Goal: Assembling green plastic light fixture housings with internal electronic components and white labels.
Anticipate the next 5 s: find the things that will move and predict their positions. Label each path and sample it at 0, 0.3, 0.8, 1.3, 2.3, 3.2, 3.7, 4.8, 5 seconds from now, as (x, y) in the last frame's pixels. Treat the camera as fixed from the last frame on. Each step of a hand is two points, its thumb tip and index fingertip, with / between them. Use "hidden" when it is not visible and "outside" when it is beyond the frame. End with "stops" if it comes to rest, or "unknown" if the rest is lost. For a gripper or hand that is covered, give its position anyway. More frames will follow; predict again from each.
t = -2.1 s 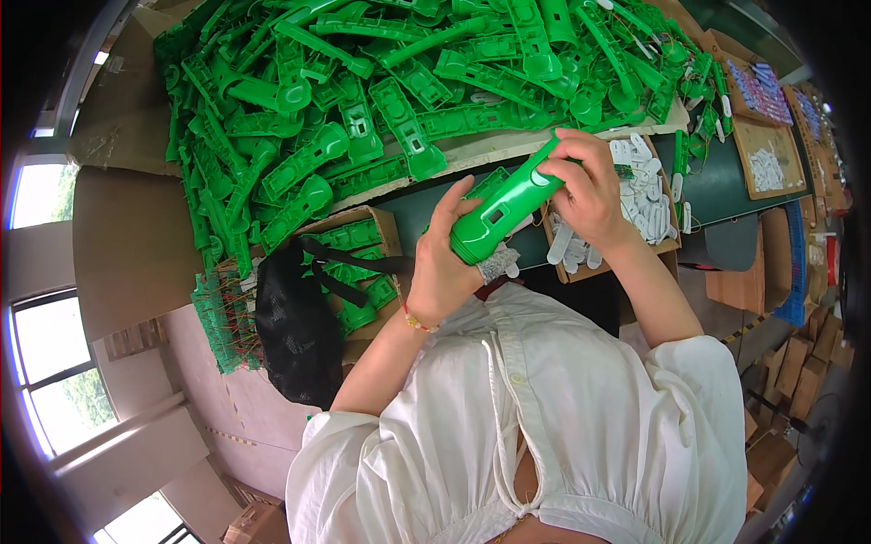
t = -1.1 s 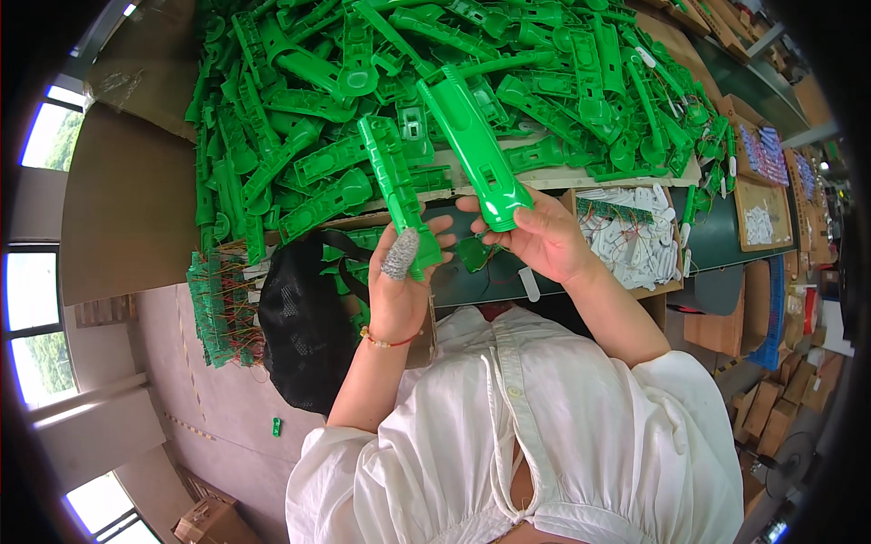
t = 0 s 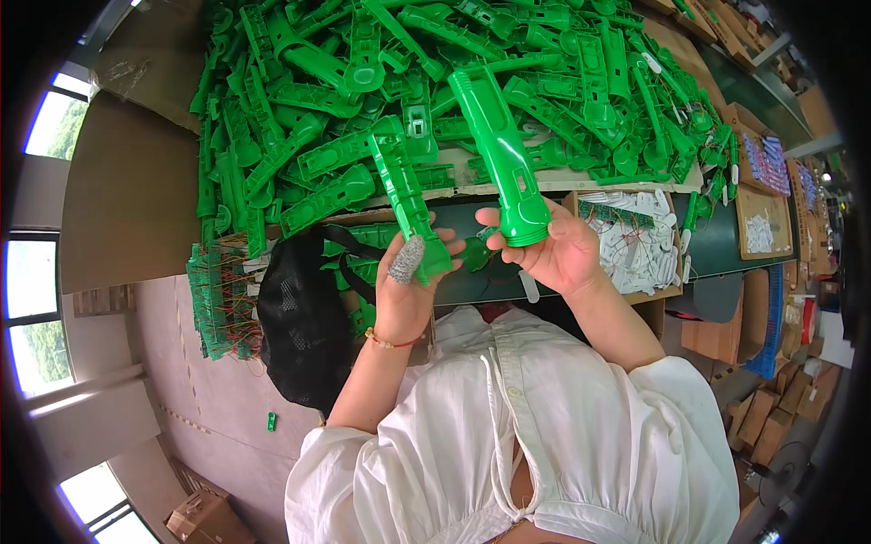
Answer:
green plastic housing half: (406, 197) (427, 210) (442, 212) (452, 213) (542, 198) (524, 208) (538, 185) (541, 189) (537, 197)
green plastic housing half: (501, 154) (514, 152) (530, 141) (544, 140) (565, 198) stops
green circuit board strip with wires: (615, 215) (615, 215) (615, 215) (615, 215) (615, 215) (595, 208) (613, 225) (599, 242) (586, 246)
white oval switch cover: hidden hidden hidden hidden (651, 233) (514, 238) (514, 221) hidden hidden
left hand: (412, 240)/(430, 215) (423, 241)/(447, 221) (439, 242)/(461, 223) (453, 247)/(467, 228) (567, 271)/(546, 221) (535, 258)/(527, 230) (558, 240)/(551, 207) (526, 201)/(548, 190) (500, 196)/(541, 192)
right hand: (557, 221)/(503, 189) (549, 221)/(512, 186) (524, 220)/(526, 186) (529, 204)/(536, 181) (656, 237)/(658, 229) (594, 214)/(602, 203) (613, 230)/(625, 215) (594, 259)/(606, 230) (585, 263)/(592, 235)

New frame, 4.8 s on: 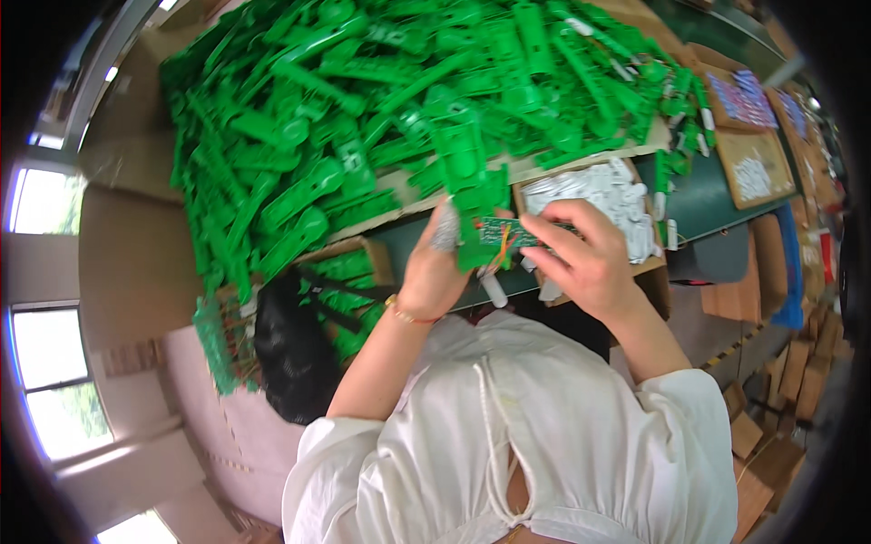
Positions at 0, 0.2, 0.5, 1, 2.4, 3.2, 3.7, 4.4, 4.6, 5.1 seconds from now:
green plastic housing half: (468, 190) (465, 199) (466, 205) (462, 207) (459, 204) (463, 197) (475, 204) (484, 216) (428, 232) (430, 232)
green circuit board strip with wires: (520, 233) (505, 239) (489, 248) (488, 249) (486, 236) (587, 194) stops
white oval switch cover: hidden hidden hidden (445, 236) hidden (444, 228) (452, 240) (462, 252) (410, 252) (418, 257)
left hand: (452, 206)/(478, 189) (424, 209)/(473, 193) (414, 220)/(466, 194) (416, 223)/(469, 196) (463, 228)/(461, 213) (465, 229)/(476, 204) (479, 258)/(481, 217) (487, 269)/(475, 210) (434, 251)/(425, 243) (436, 263)/(424, 251)
right hand: (533, 249)/(532, 217) (521, 255)/(515, 226) (512, 260)/(499, 236) (505, 258)/(498, 239) (492, 247)/(484, 226) (487, 245)/(475, 223) (493, 262)/(482, 240) (483, 259)/(480, 254) (482, 281)/(484, 247) (479, 268)/(481, 234)

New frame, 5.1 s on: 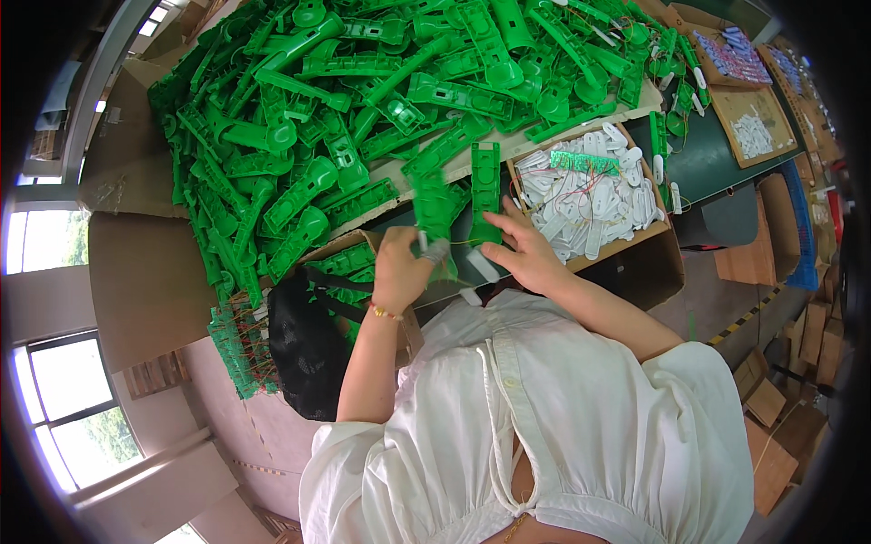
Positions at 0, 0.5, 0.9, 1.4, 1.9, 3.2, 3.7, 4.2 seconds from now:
green plastic housing half: (433, 215) (518, 250) (685, 289) (635, 261) hidden hidden hidden hidden
green plastic housing half: (486, 190) (486, 190) (486, 190) (438, 186) (408, 190) (447, 197) (489, 181) (501, 182)
green plastic housing with wiring: (456, 201) (529, 186) (686, 250) hidden hidden hidden hidden hidden
white oval switch cover: (423, 241) (489, 248) (665, 304) hidden hidden hidden hidden hidden
white oval switch cover: hidden hidden hidden hidden hidden hidden (550, 203) (520, 215)
left hand: (441, 246)/(429, 235) (487, 319)/(506, 236) (484, 256)/(445, 202) (427, 214)/(447, 190) (417, 226)/(446, 194) (439, 220)/(451, 200) (496, 242)/(492, 198) (539, 242)/(512, 179)
right hand: (485, 247)/(484, 212) (504, 301)/(495, 224) (680, 293)/(670, 257) (623, 262)/(628, 266) (636, 269)/(635, 270) (625, 216)/(629, 219) (554, 208)/(547, 186) (531, 210)/(544, 185)

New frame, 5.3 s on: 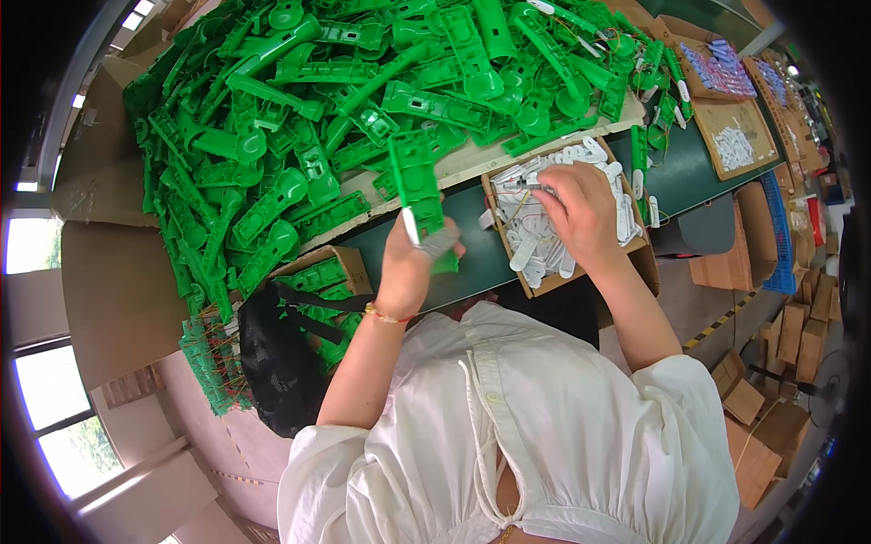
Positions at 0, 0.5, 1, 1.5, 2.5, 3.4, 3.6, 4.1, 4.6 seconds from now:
green plastic housing half: (423, 199) (410, 175) (412, 200) (426, 202) (427, 206) (366, 198) (384, 193) (420, 192) (490, 209)
green circuit board strip with wires: (536, 188) (497, 218) (467, 262) (449, 250) (459, 242) hidden hidden hidden hidden
white oval switch cover: (411, 226) (413, 230) (413, 232) (413, 235) (416, 235) (385, 228) (378, 226) (409, 234) (467, 246)
left hand: (448, 227)/(442, 199) (476, 226)/(440, 177) (385, 205)/(432, 202) (380, 223)/(432, 190) (438, 239)/(442, 212) (385, 222)/(385, 208) (404, 234)/(407, 202) (404, 237)/(418, 197) (420, 241)/(436, 205)
right hand: (541, 189)/(548, 177) (506, 221)/(512, 207) (473, 280)/(464, 243) (477, 257)/(464, 235) (464, 253)/(456, 218) (446, 226)/(444, 210) (422, 231)/(415, 199) (446, 239)/(433, 200) (494, 257)/(478, 209)

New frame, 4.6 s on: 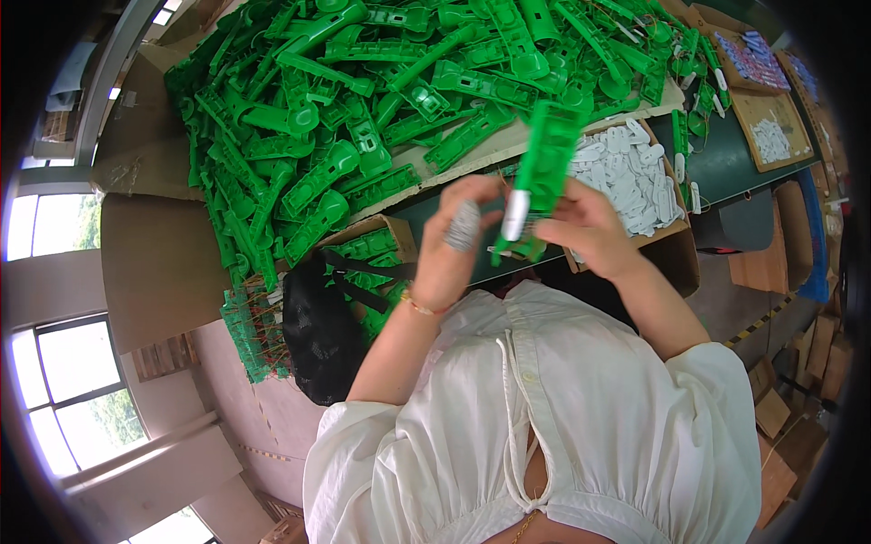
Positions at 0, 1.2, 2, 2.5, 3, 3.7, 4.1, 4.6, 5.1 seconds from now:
green plastic housing half: (468, 137) (465, 133) (492, 210) (493, 187) (487, 183) (509, 188) (508, 193) (412, 207) (416, 175)
white oval switch cover: hidden (628, 192) (622, 165) (534, 218) (545, 200) (519, 221) (507, 229) (464, 225) (418, 223)
left hand: (471, 206)/(487, 175) (434, 186)/(433, 178) (464, 263)/(482, 275) (525, 241)/(507, 183) (526, 250)/(490, 181) (536, 244)/(505, 188) (509, 242)/(492, 201) (430, 213)/(432, 195) (471, 212)/(442, 181)
right hand: (542, 226)/(527, 180) (616, 188)/(625, 173) (580, 197)/(590, 129) (502, 232)/(510, 210) (549, 197)/(532, 190) (526, 218)/(527, 212) (512, 220)/(514, 219) (508, 180)/(510, 174) (495, 209)/(490, 198)

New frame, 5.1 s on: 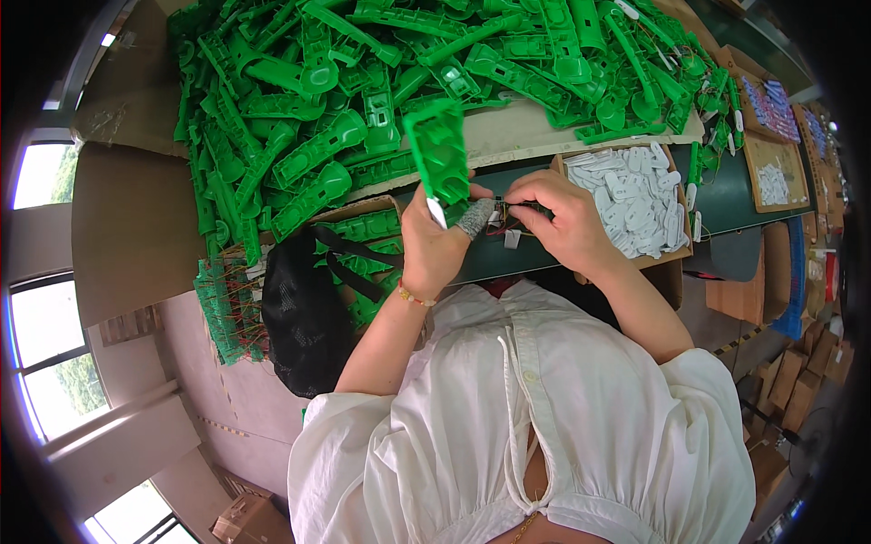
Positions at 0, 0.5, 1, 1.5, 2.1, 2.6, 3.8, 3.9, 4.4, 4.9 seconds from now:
green plastic housing half: (441, 160) (443, 158) (472, 172) (481, 180) (483, 194) (480, 189) (498, 180) (502, 179) (510, 177) (698, 287)
green circuit board strip with wires: (514, 203) (511, 206) (500, 220) (501, 224) (498, 223) (508, 214) (508, 227) (511, 226) (511, 215) hidden
white oval switch cover: (435, 212) (442, 208) (456, 215) (471, 222) hidden hidden (474, 211) (478, 210) (602, 264) (686, 308)
left hand: (494, 210)/(468, 172) (484, 195)/(462, 174) (447, 184)/(486, 173) (436, 189)/(490, 170) (459, 194)/(495, 183) (485, 211)/(494, 192) (498, 224)/(499, 179) (499, 223)/(500, 178) (490, 204)/(512, 179) (395, 163)/(407, 139)
right hand: (518, 211)/(517, 199) (515, 220)/(517, 196) (513, 234)/(504, 210) (520, 239)/(509, 214) (512, 238)/(501, 214) (517, 222)/(518, 190) (504, 235)/(494, 209) (504, 235)/(494, 209) (513, 222)/(508, 194) (688, 307)/(680, 282)

